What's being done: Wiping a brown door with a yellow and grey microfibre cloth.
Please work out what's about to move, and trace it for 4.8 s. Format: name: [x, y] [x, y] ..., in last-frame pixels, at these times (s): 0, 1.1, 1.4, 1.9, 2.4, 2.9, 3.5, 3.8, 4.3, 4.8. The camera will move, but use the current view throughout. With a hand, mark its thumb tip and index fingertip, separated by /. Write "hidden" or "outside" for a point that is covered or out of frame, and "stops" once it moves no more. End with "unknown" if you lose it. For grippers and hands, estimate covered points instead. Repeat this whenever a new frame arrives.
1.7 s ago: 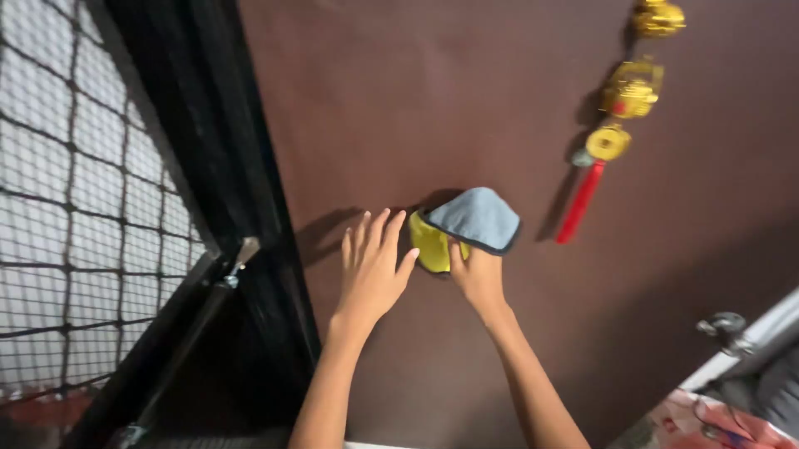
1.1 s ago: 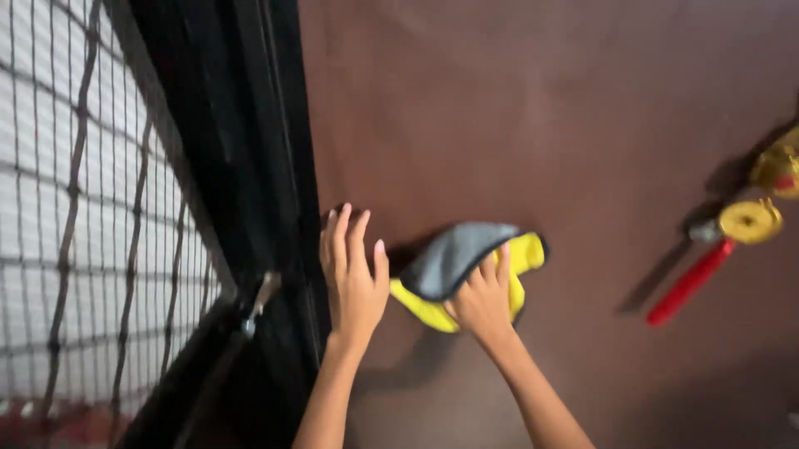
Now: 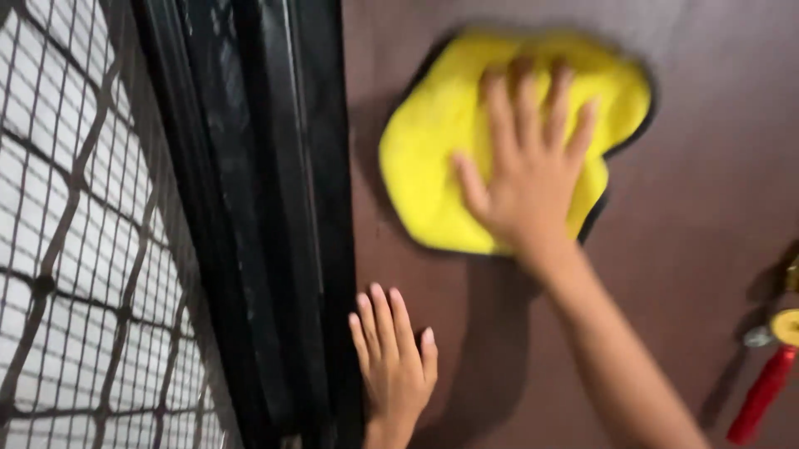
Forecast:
yellow and grey microfibre cloth: [509, 137] [469, 119] [363, 138] outside outside [469, 215] [499, 254] [527, 57] [494, 293] [589, 309]
left hand: [427, 330]/[391, 293] [431, 249]/[389, 206] [419, 250]/[381, 227] [429, 252]/[383, 205] [435, 245]/[387, 201] [413, 261]/[389, 231] [426, 318]/[394, 277] [424, 316]/[394, 275] [435, 322]/[401, 285] [448, 346]/[415, 307]
right hand: [455, 147]/[496, 72] [439, 121]/[477, 121] [322, 158]/[330, 108] outside outside [433, 240]/[455, 189] [470, 265]/[482, 224] [482, 73]/[515, 32] [461, 308]/[476, 271] [559, 320]/[568, 283]

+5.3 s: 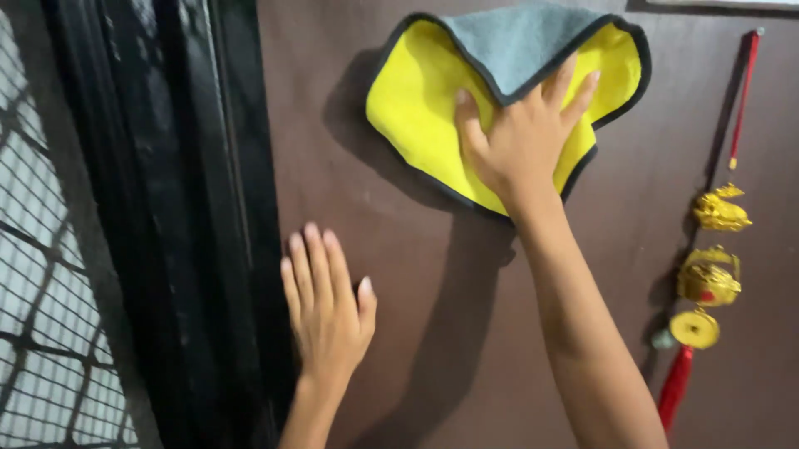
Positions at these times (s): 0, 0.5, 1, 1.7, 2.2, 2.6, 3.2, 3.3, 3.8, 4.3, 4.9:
yellow and grey microfibre cloth: [507, 100] [448, 263] [560, 252] [489, 260] [593, 210] [486, 117] [529, 134] [577, 152] [498, 214] [440, 130] [504, 272]
left hand: [362, 281]/[327, 237] [366, 247]/[317, 201] [364, 254]/[321, 202] [364, 248]/[319, 202] [363, 251]/[321, 203] [364, 253]/[322, 204] [363, 252]/[320, 202] [363, 250]/[327, 201] [362, 251]/[350, 200] [367, 248]/[310, 199] [358, 247]/[305, 200]
right hand: [465, 99]/[493, 50] [415, 278]/[424, 241] [505, 246]/[550, 207] [425, 280]/[432, 250] [525, 210]/[551, 174] [427, 98]/[467, 70] [461, 112]/[502, 78] [501, 134]/[549, 101] [413, 221]/[466, 173] [354, 100]/[413, 76] [431, 277]/[479, 239]

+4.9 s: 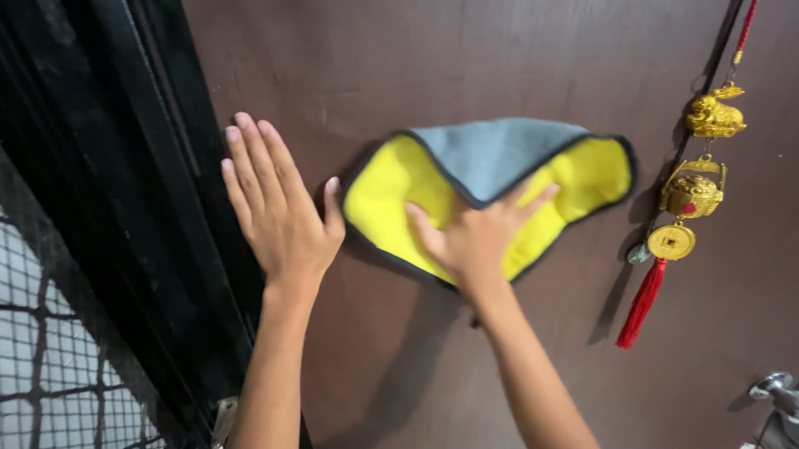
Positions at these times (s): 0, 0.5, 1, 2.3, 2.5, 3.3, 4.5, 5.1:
yellow and grey microfibre cloth: [484, 195] [560, 86] [456, 209] [541, 86] [561, 56] [476, 322] [500, 236] [428, 174]
left hand: [330, 176]/[263, 125] [335, 178]/[267, 127] [328, 179]/[260, 129] [337, 201]/[274, 157] [338, 201]/[273, 156] [367, 319]/[337, 287] [369, 284]/[325, 247] [359, 260]/[319, 231]
right hand: [409, 204]/[459, 161] [473, 54]/[545, 8] [390, 225]/[436, 213] unknown

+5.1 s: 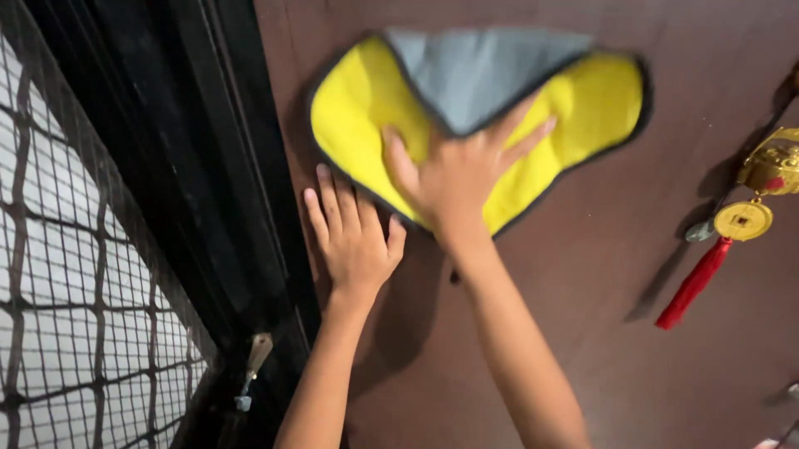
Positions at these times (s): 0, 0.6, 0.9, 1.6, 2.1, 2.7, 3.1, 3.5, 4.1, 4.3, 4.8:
yellow and grey microfibre cloth: [474, 125] [506, 321] [557, 178] [448, 105] [531, 334] [576, 186] [525, 199] [498, 363] [490, 207] [471, 212] [476, 326]
left hand: [394, 212]/[356, 179] [385, 239]/[350, 198] [385, 240]/[352, 199] [387, 244]/[351, 207] [411, 309]/[385, 262] [420, 278]/[385, 241] [415, 263]/[380, 230] [413, 267]/[379, 233] [408, 277]/[376, 246] [405, 279]/[372, 254] [410, 325]/[384, 300]
right hand: [393, 133]/[437, 115] [452, 319]/[474, 289] [478, 166]/[545, 128] [363, 137]/[392, 76] [467, 311]/[515, 282] [511, 188]/[568, 148] [495, 199]/[532, 160] [446, 364]/[484, 331] [418, 208]/[460, 178] [407, 216]/[441, 183] [432, 325]/[447, 301]

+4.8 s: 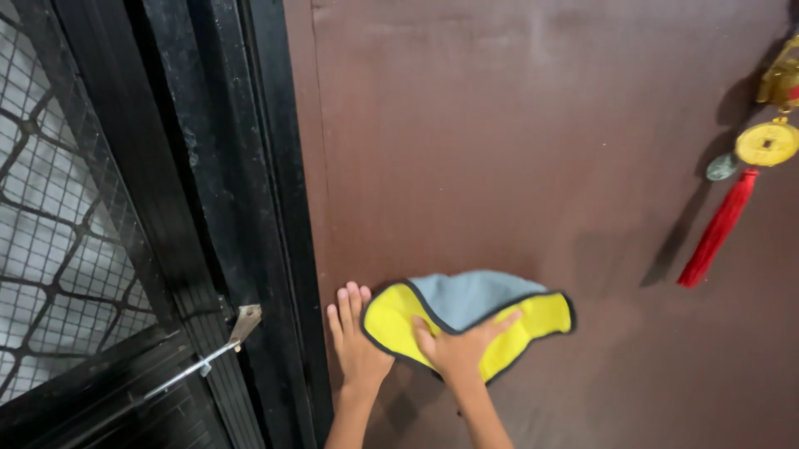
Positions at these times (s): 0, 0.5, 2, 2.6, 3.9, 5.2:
yellow and grey microfibre cloth: [464, 322] [473, 170] [724, 266] outside outside outside
left hand: [393, 317]/[367, 287] [390, 285]/[354, 253] [597, 296]/[567, 253] [615, 291]/[587, 252] [782, 249]/[780, 194] [748, 262]/[723, 223]
right hand: [416, 318]/[435, 292] [410, 182]/[452, 190] [659, 277]/[706, 240] [712, 297]/[775, 266] outside outside

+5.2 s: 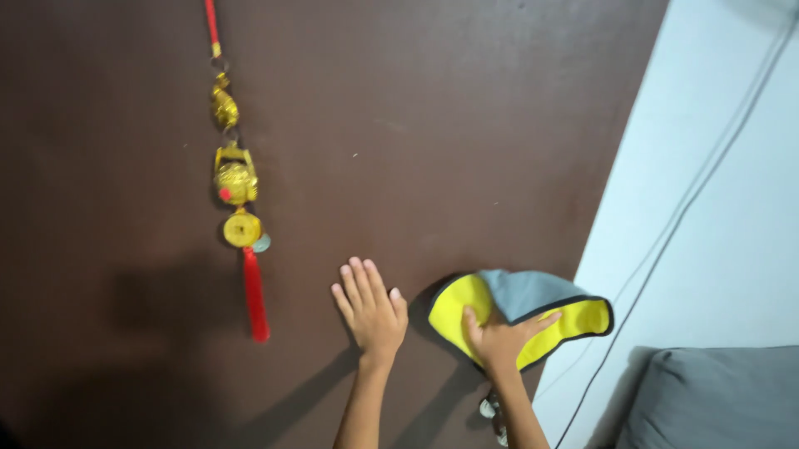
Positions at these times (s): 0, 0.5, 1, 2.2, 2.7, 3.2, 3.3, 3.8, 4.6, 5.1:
yellow and grey microfibre cloth: [517, 314] [446, 302] [511, 287] [494, 438] [506, 434] outside outside [500, 427] outside [498, 434]
left hand: [394, 292]/[366, 264] [396, 299]/[370, 271] [391, 297]/[364, 270] [457, 304]/[448, 272] [498, 347]/[504, 319] stops
right hand: [467, 309]/[501, 276] [411, 310]/[427, 279] [469, 286]/[494, 265] [512, 416]/[515, 412] [489, 433]/[502, 418] [522, 428]/[514, 424] [524, 430]/[513, 423] [489, 435]/[503, 425] [511, 425]/[509, 425] [492, 427]/[501, 411]

